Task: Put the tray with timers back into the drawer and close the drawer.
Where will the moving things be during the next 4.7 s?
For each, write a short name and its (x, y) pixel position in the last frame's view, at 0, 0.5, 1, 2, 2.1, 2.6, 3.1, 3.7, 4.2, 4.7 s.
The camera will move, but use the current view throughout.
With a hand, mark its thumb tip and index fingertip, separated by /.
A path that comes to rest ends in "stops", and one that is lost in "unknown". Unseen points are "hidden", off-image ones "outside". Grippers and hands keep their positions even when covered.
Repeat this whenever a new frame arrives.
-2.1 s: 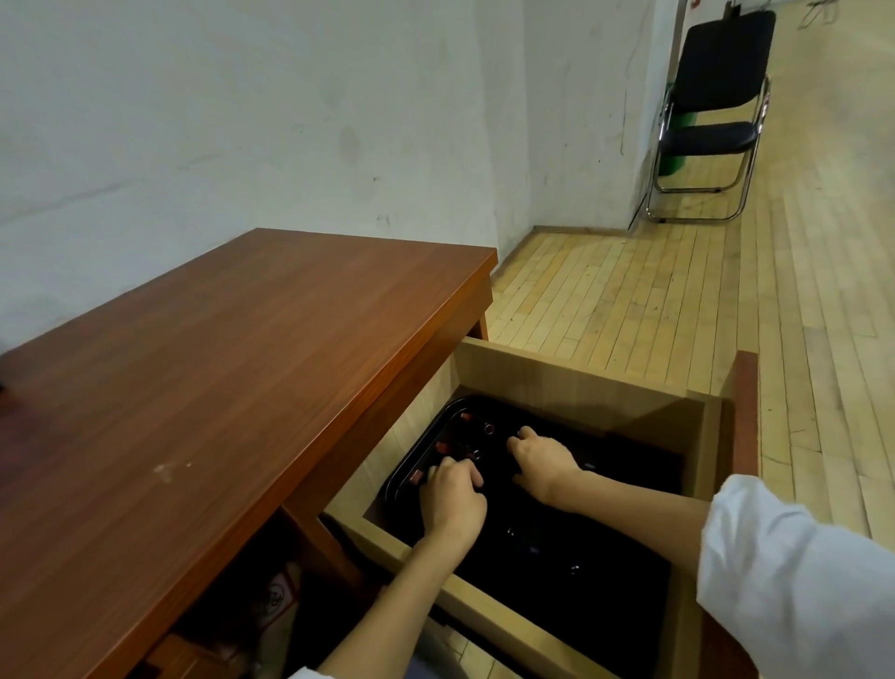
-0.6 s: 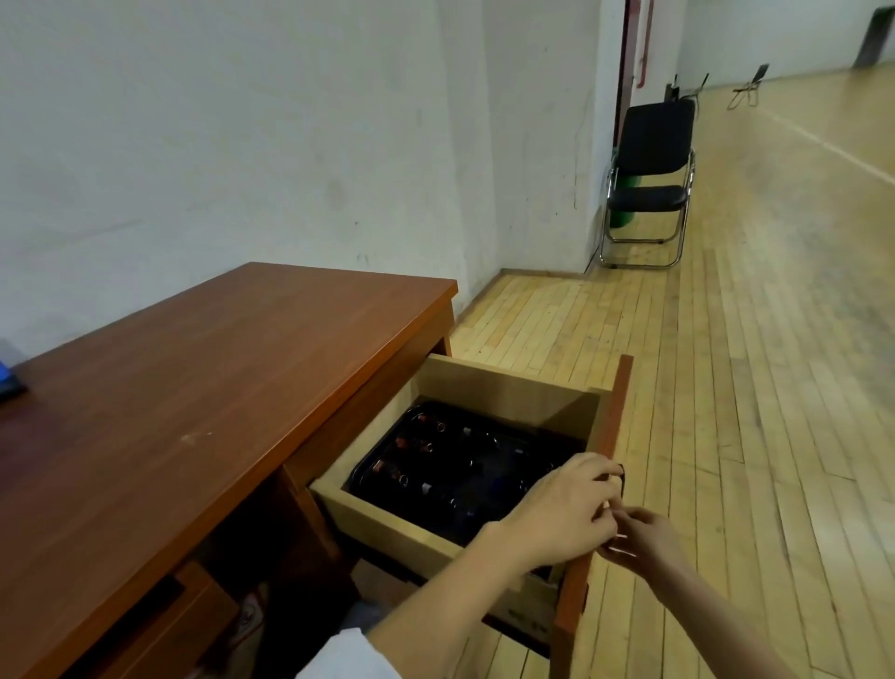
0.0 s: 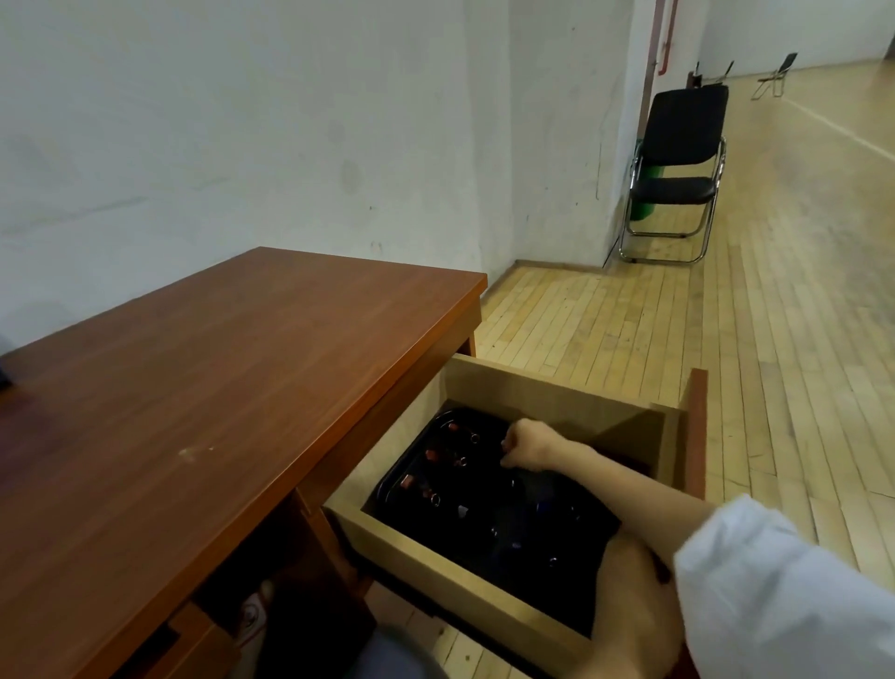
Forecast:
black whistle with cord: hidden (491, 468) (453, 401) (562, 385) (552, 381) (495, 372) (543, 349) (512, 352) (464, 402) (476, 377)
right hand: (501, 462)/(506, 456) (486, 452)/(493, 450) (517, 421)/(499, 411) (561, 346)/(546, 370) (549, 342)/(535, 370) (501, 353)/(474, 378) (535, 353)/(525, 371) (506, 362)/(504, 363) (485, 415)/(468, 406) (491, 387)/(492, 382)

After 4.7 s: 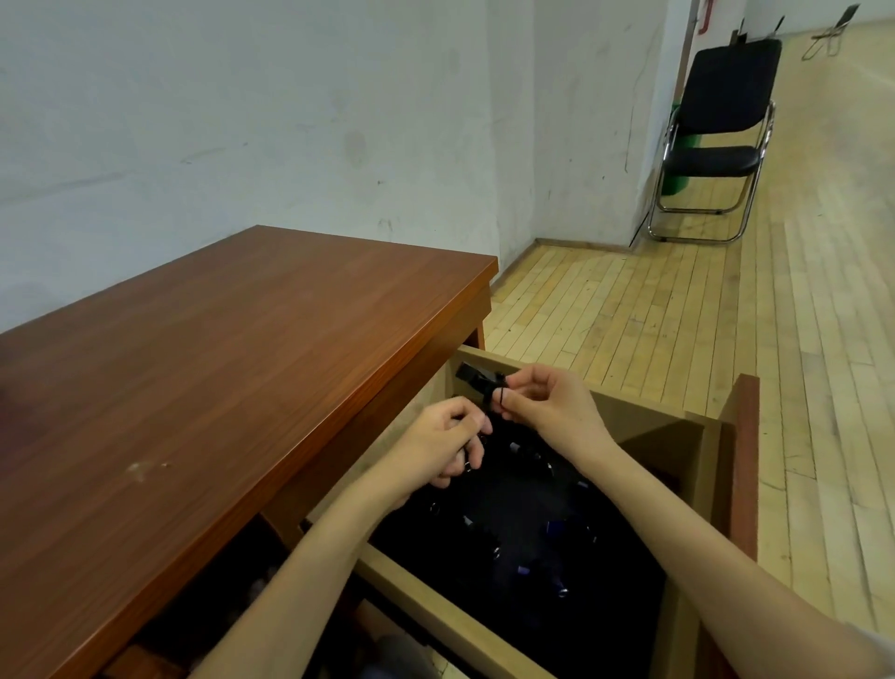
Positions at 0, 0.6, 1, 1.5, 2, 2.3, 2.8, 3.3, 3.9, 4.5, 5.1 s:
black whistle with cord: (478, 381) (461, 423) (492, 370) (469, 429) (479, 379) (492, 403) (463, 427) (484, 389) (462, 446) (465, 407) (459, 431)
left hand: (486, 414)/(491, 431) (470, 387)/(460, 403) (471, 403)/(470, 435) (479, 390)/(465, 419) (464, 379)/(476, 403) (488, 413)/(479, 430) (474, 389)/(457, 412) (476, 411)/(483, 438) (476, 420)/(458, 436) (447, 417)/(464, 405) (445, 444)/(461, 437)
right hand: (496, 393)/(498, 386) (477, 438)/(473, 431) (504, 386)/(505, 381) (481, 445)/(480, 441) (496, 397)/(491, 390) (502, 406)/(508, 400) (483, 437)/(478, 431) (497, 402)/(494, 400) (473, 458)/(474, 455) (484, 424)/(479, 418) (481, 442)/(475, 437)

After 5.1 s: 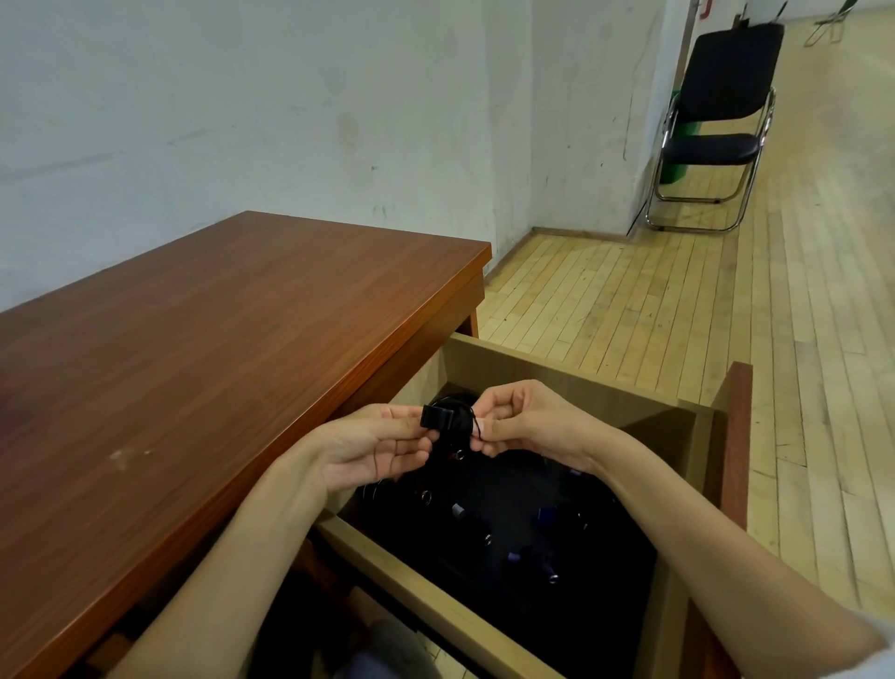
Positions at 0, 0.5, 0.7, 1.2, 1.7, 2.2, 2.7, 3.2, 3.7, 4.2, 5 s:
wooden desk drawer: (534, 508) (534, 508) (534, 508) (534, 508) (534, 508) (534, 508) (534, 508) (534, 508) (534, 508) (522, 532) (477, 493)
black whistle with cord: (449, 419) (456, 394) (456, 389) (451, 404) (448, 416) (447, 419) (459, 415) (495, 473) (496, 482) hidden hidden
left hand: (434, 432)/(450, 424) (453, 402)/(468, 402) (435, 383)/(441, 379) (443, 409)/(449, 404) (444, 428)/(443, 415) (438, 432)/(451, 420) (451, 421)/(453, 408) (483, 466)/(488, 459) (459, 444)/(474, 443) (774, 509)/(761, 479) (569, 470)/(586, 464)
right hand: (471, 429)/(465, 425) (476, 413)/(475, 412) (476, 411)/(477, 409) (474, 424)/(476, 421) (472, 426)/(466, 423) (465, 432)/(466, 432) (480, 418)/(481, 418) (510, 487)/(518, 470) (524, 430)/(532, 429) (778, 495)/(763, 509) (572, 513)/(569, 517)

